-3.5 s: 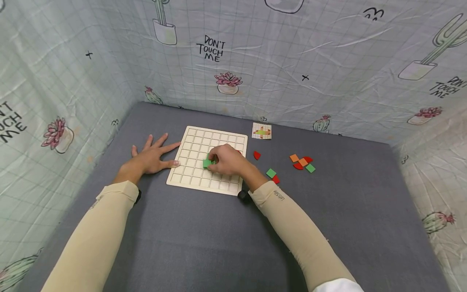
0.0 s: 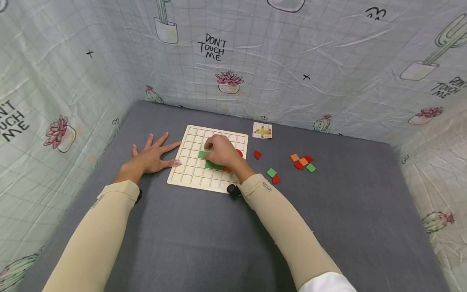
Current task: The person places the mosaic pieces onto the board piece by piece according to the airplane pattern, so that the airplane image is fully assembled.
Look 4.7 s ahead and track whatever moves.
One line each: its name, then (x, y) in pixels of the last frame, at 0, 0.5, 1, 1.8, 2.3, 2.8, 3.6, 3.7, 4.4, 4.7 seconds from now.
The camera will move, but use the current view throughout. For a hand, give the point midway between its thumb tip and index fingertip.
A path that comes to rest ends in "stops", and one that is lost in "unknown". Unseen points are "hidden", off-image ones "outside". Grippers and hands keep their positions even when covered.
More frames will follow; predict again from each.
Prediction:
green square mosaic tile: (271, 172) (271, 172) (271, 172) (271, 172) (272, 173) (270, 172) (260, 166) (257, 165) (238, 163) (230, 162)
right hand: (203, 153) (216, 151) (247, 160) (272, 171) (271, 173) (269, 173) (258, 169) (256, 168) (236, 166) (229, 164)

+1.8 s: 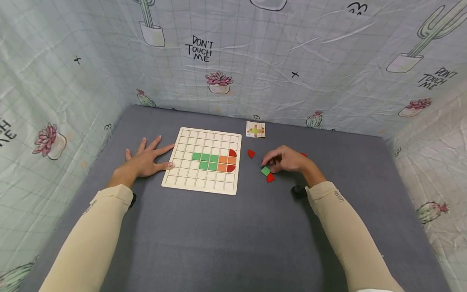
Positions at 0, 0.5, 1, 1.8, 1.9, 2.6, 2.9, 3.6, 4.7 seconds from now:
green square mosaic tile: (266, 171) (266, 171) (264, 170) (253, 164) (250, 164) (231, 163) (224, 163) (212, 162) (200, 164)
right hand: (266, 169) (265, 172) (263, 172) (252, 168) (249, 167) (230, 166) (222, 165) (211, 165) (199, 166)

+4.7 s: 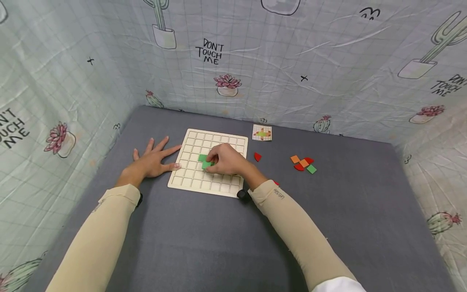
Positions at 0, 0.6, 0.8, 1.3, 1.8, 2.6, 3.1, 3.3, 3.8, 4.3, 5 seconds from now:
right hand: (205, 168) (201, 167) (200, 167) (200, 166) (200, 166) (202, 167) (200, 167) (199, 168) (202, 162) (209, 157) (253, 148)

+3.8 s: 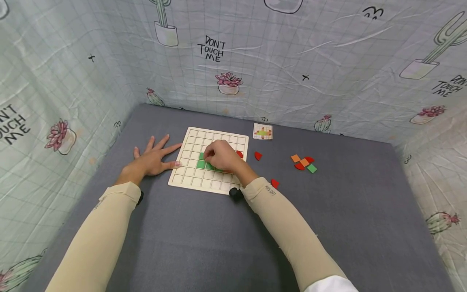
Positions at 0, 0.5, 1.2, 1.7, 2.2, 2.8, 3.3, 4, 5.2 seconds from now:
green square mosaic tile: (312, 169) (312, 169) (312, 169) (312, 169) (312, 169) (311, 168) (312, 170) (311, 170) (288, 167)
right hand: (202, 160) (209, 155) (253, 147) (280, 149) (305, 157) (311, 167) (310, 171) (310, 172) (287, 171)

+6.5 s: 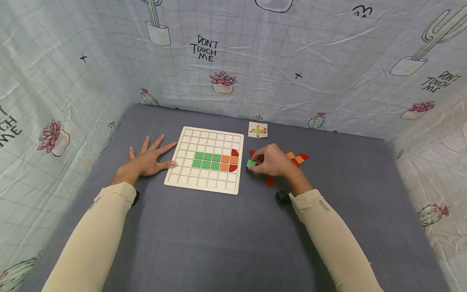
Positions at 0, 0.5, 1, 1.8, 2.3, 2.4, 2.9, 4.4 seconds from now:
green square mosaic tile: (251, 164) (243, 163) (232, 163) (217, 164) (210, 164) (210, 164) (204, 164) (189, 162)
right hand: (249, 167) (241, 167) (229, 167) (215, 168) (209, 168) (207, 168) (202, 167) (186, 163)

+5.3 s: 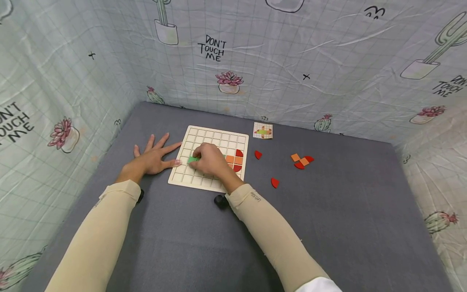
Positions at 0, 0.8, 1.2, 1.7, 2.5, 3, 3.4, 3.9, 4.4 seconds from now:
right hand: (189, 162) (189, 161) (193, 159) (214, 152) (254, 145) (281, 145) (293, 150) (307, 154) (309, 160)

